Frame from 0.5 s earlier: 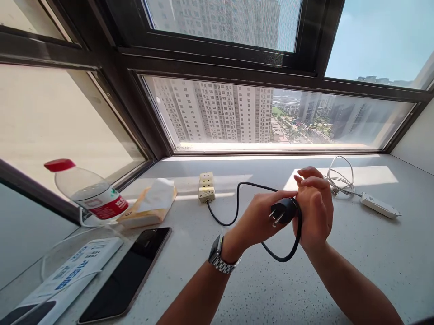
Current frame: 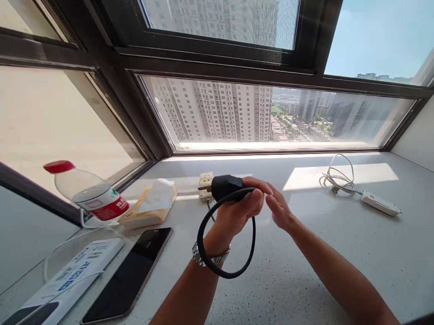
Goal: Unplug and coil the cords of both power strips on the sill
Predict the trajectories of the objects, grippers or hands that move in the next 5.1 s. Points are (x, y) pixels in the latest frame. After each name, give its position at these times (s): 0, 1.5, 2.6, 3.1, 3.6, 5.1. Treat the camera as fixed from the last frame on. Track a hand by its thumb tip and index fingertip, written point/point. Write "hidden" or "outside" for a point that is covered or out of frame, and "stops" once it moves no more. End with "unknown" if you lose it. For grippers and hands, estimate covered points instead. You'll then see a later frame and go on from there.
cream power strip with black cord: (205, 187) (260, 201) (274, 212) (340, 221) (297, 241) (346, 220)
left hand: (259, 189)/(267, 196) (215, 159)/(209, 170) unknown
right hand: (263, 194)/(249, 185) (270, 203)/(279, 221) (279, 194)/(281, 206) (275, 273)/(312, 270) (312, 205)/(304, 226) (331, 193)/(334, 199)

